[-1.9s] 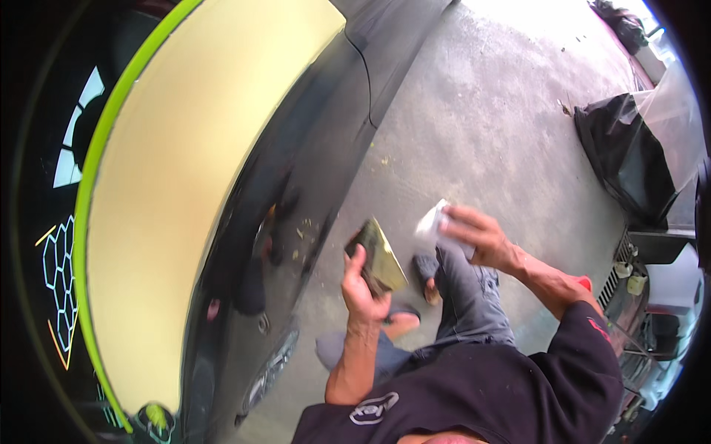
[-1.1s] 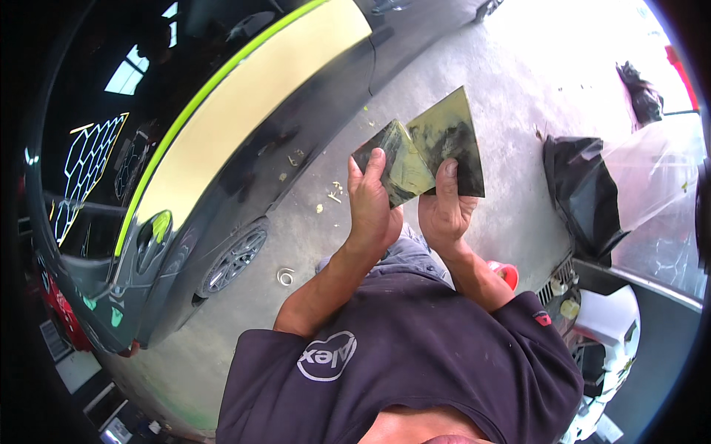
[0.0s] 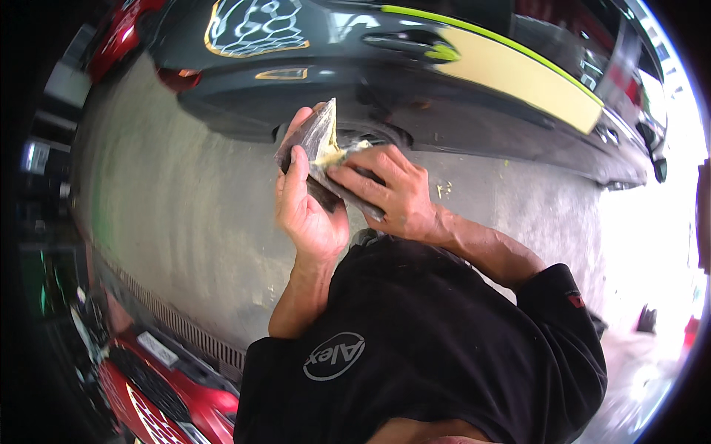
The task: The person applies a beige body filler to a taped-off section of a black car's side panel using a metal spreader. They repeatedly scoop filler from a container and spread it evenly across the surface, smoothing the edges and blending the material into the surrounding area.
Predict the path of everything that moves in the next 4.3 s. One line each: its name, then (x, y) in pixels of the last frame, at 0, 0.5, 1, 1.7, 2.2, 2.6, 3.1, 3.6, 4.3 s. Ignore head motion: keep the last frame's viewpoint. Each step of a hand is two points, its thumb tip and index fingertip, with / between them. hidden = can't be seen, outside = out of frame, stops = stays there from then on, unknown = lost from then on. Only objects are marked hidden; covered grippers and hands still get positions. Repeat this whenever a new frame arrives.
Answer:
small dark metal spreader: (313, 144) (256, 229) (191, 213) (177, 231) (191, 200) (193, 226) (174, 298) (154, 281) (119, 274)
large metal spreader: (353, 178) (227, 152) (219, 182) (215, 209) (184, 217) (172, 254) (164, 316) (131, 332) (133, 313)
left hand: (285, 150)/(303, 111) (236, 236)/(235, 221) (177, 211)/(183, 204) (174, 227)/(179, 225) (183, 186)/(194, 177) (187, 218)/(205, 208) (162, 292)/(181, 290) (154, 285)/(165, 290) (112, 263)/(119, 264)
right hand: (368, 204)/(334, 172) (214, 132)/(224, 131) (203, 185)/(213, 177) (217, 213)/(215, 210) (181, 223)/(185, 211) (170, 259)/(173, 248) (163, 316)/(165, 311) (135, 337)/(122, 332) (128, 314)/(138, 311)

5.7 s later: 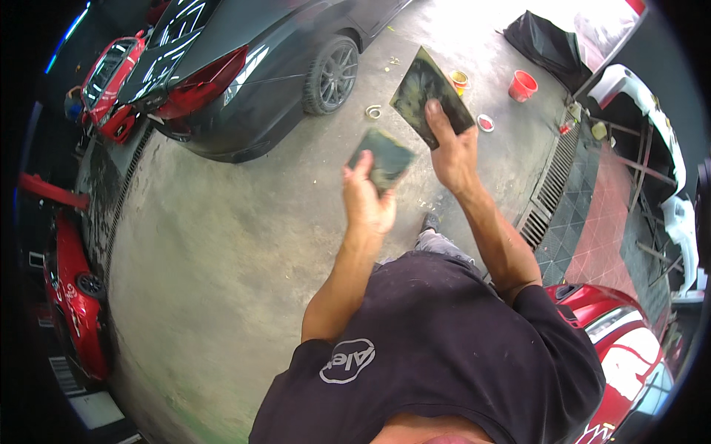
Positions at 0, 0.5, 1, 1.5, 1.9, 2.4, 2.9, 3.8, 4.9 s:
small dark metal spreader: (382, 160) (387, 147) (429, 199) (359, 171) (359, 191) (349, 133) (404, 92) (391, 18) (387, 57)
large metal spreader: (431, 98) (427, 124) (459, 129) (416, 184) (410, 192) (419, 128) (406, 67) (396, 9) (391, 57)
left hand: (362, 152)/(364, 145) (374, 135)/(364, 128) (422, 182)/(424, 172) (349, 155)/(350, 149) (356, 172)/(355, 167) (331, 120)/(336, 113) (393, 79)/(400, 83) (385, 10)/(391, 14) (388, 53)/(386, 60)
right hand: (431, 102)/(422, 84) (420, 131)/(413, 106) (468, 85)/(440, 110) (436, 202)/(426, 189) (424, 214)/(402, 210) (420, 109)/(416, 120) (449, 62)/(435, 65) outside (418, 63)/(414, 68)

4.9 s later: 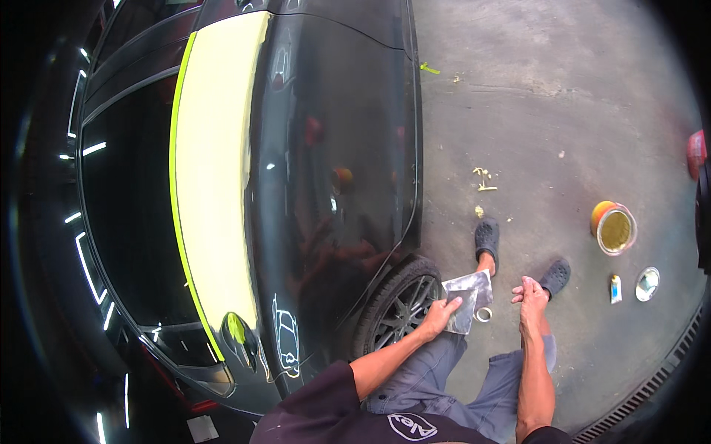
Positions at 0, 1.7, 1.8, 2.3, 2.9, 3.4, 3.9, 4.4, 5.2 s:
small dark metal spreader: (459, 310) (458, 283) (457, 283) (457, 285) (458, 287) (457, 287) (457, 286) (446, 305) (450, 367)
large metal spreader: (470, 289) (465, 273) (465, 272) (464, 275) (464, 276) (464, 277) (463, 277) (447, 279) (449, 353)
left hand: (459, 299)/(461, 306) (453, 296)/(455, 288) (452, 296)/(455, 289) (451, 298)/(454, 291) (452, 300)/(454, 294) (452, 301)/(455, 293) (454, 300)/(454, 301) (440, 297)/(443, 311) (439, 362)/(449, 362)
right hand: (528, 277)/(522, 278) (508, 240)/(501, 247) (507, 240)/(501, 247) (505, 241)/(500, 246) (507, 243)/(503, 246) (508, 245)/(506, 244) (503, 260)/(501, 268) (520, 256)/(515, 259) (482, 352)/(486, 357)

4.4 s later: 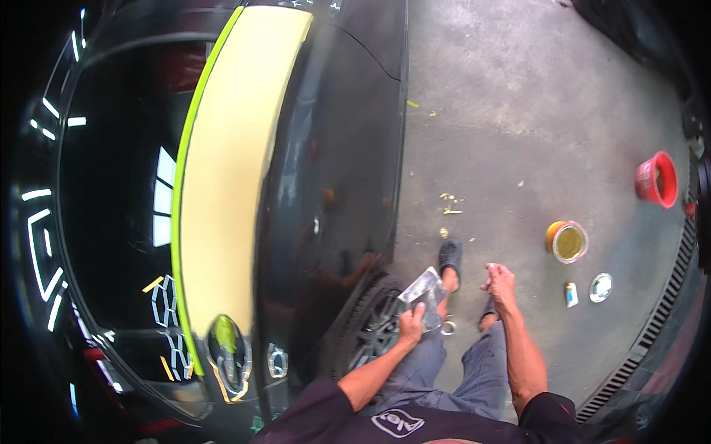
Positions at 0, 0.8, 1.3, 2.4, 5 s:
small dark metal spreader: (423, 312) (423, 376) (442, 385) (420, 398) (473, 252)
large metal spreader: (423, 289) (420, 363) (440, 378) (421, 385) hidden
left hand: (419, 304)/(420, 319) (411, 372)/(420, 372) (431, 383)/(441, 378) (411, 396)/(420, 391) (489, 281)/(488, 230)
right hand: (489, 265)/(484, 268) (453, 358)/(456, 363) (438, 381)/(442, 384) (429, 383)/(435, 380) unknown

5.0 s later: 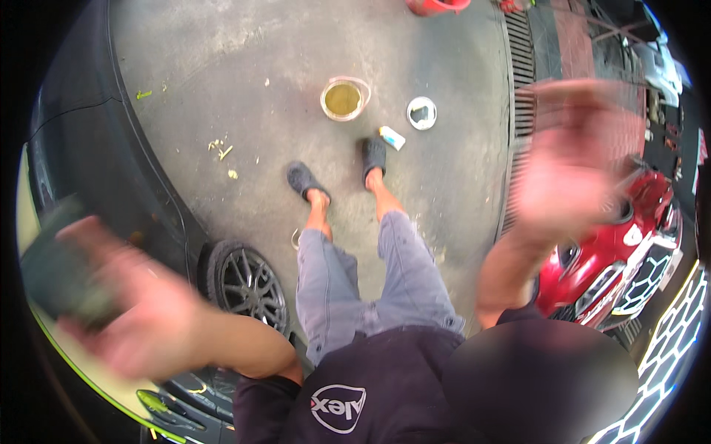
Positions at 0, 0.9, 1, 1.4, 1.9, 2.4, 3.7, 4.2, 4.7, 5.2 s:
small dark metal spreader: (69, 266) (341, 176) (338, 173) (328, 176) (329, 169) (339, 166) (362, 157) (376, 166) (344, 161) (343, 154)
large metal spreader: (583, 128) (359, 103) (356, 102) (360, 103) (357, 110) (354, 114) (383, 152) (413, 134) (342, 130) (339, 125)
left hand: (97, 267)/(90, 225) (331, 174)/(338, 172) (325, 173)/(333, 169) (315, 177)/(325, 171) (317, 170)/(322, 166) (325, 164)/(330, 162) (352, 151)/(355, 147) (369, 158)/(375, 157) (331, 155)/(337, 152) (331, 149)/(335, 146)
right hand: (588, 134)/(562, 86) (362, 102)/(367, 97) (358, 99)/(361, 96) (356, 96)/(360, 93) (355, 98)/(361, 95) (356, 102)/(359, 103) (392, 166)/(379, 151) (413, 139)/(405, 137) (396, 146)/(400, 129) (398, 155)/(391, 140)

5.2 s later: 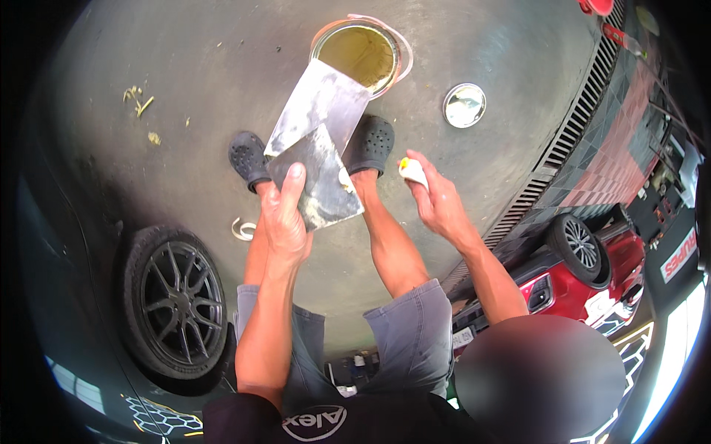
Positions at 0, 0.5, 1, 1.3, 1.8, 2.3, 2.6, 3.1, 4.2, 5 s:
small dark metal spreader: (317, 180) (314, 175) (323, 186) (329, 190) (348, 197) (317, 186) (350, 200) outside hidden outside
large metal spreader: (320, 109) (302, 105) (313, 124) (323, 124) (347, 121) (320, 113) (367, 117) outside hidden outside
white and blue hardener tube: (413, 172) (399, 209) (394, 212) (391, 222) (404, 217) (425, 120) (418, 116) hidden hidden hidden
left hand: (292, 167)/(304, 152) (292, 167)/(297, 149) (303, 167)/(319, 155) (315, 171)/(327, 150) (334, 179)/(344, 151) (300, 169)/(313, 144) (341, 185)/(351, 156) unknown
right hand: (416, 182)/(412, 152) (407, 213)/(389, 196) (411, 217)/(380, 198) (410, 224)/(385, 208) (422, 222)/(416, 213) (419, 123)/(430, 116) (430, 123)/(406, 122) unknown

